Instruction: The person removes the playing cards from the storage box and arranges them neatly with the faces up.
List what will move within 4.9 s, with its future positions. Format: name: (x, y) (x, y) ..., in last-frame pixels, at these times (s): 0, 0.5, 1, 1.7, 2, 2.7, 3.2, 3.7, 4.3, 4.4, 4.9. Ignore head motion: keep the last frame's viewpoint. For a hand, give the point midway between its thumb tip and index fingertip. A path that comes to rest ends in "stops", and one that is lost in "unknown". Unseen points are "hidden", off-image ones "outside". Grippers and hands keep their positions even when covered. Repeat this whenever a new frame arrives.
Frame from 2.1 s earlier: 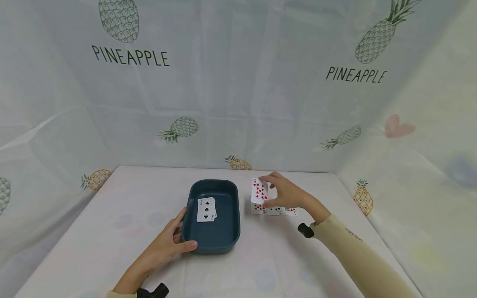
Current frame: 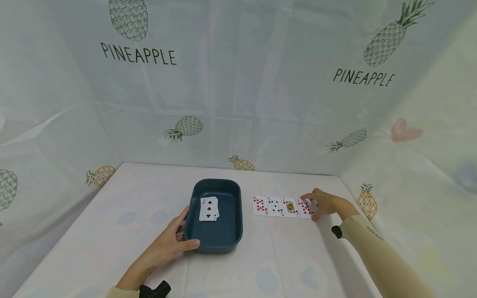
right hand: (311, 213) (310, 213) (310, 212) (272, 186) (240, 191) (213, 203) (209, 206) (210, 212) stops

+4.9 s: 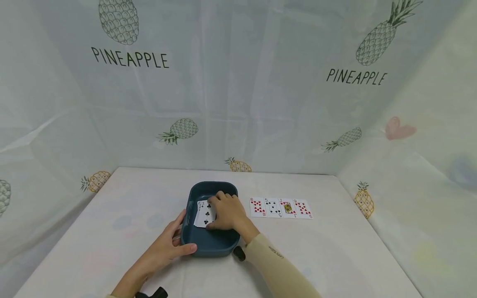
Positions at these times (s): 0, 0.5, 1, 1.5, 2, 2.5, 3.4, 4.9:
three of clubs playing card: (206, 214) (206, 212) (207, 209) (232, 196) (283, 194) (319, 205) (319, 210) (319, 209)
right hand: (206, 216) (206, 215) (204, 212) (232, 198) (286, 196) (322, 209) (323, 214) (290, 193)

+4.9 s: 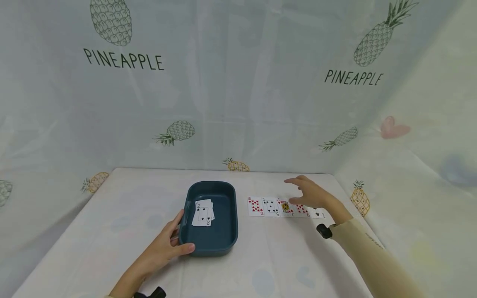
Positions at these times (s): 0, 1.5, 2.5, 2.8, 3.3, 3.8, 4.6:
two of spades playing card: (203, 213) (200, 220) (205, 215) (206, 215) (212, 211) (250, 208) (265, 228)
left hand: (188, 228) (184, 237) (191, 231) stops
right hand: (289, 193) (201, 222) (207, 221) (207, 220) (214, 214) (253, 211) (269, 231)

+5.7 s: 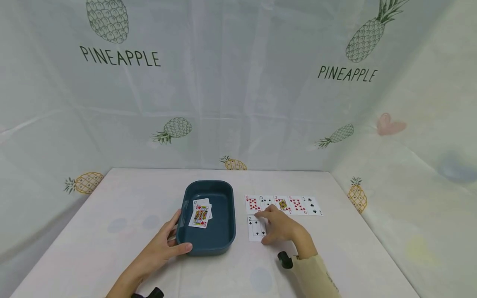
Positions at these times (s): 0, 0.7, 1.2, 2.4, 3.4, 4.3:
right hand: (259, 234) (259, 234) (259, 234) (208, 207) (199, 218) (200, 220)

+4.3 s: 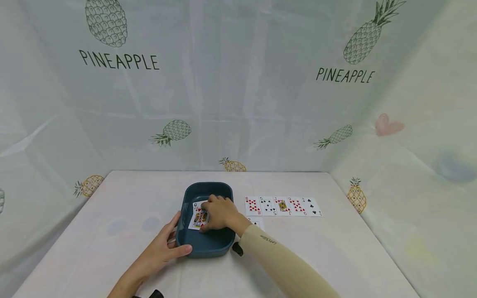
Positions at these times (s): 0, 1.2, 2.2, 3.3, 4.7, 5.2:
king of hearts playing card: (200, 217) (223, 208) (275, 230) stops
right hand: (199, 221) (224, 212) (277, 235) (277, 235) (277, 235) (252, 211)

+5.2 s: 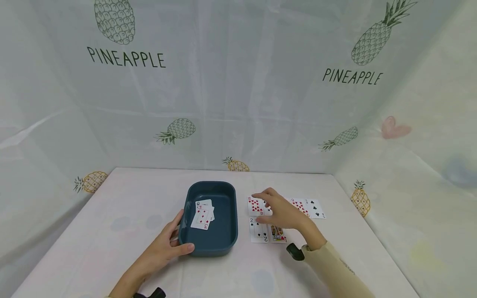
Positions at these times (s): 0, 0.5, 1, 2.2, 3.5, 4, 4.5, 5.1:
three of diamonds playing card: (202, 217) (202, 217) (201, 217) (202, 215) (203, 209) (244, 208) (289, 228) (297, 230)
right hand: (255, 211) (215, 207) (203, 215) (203, 217) (203, 211) (247, 211) (292, 231) (302, 235)

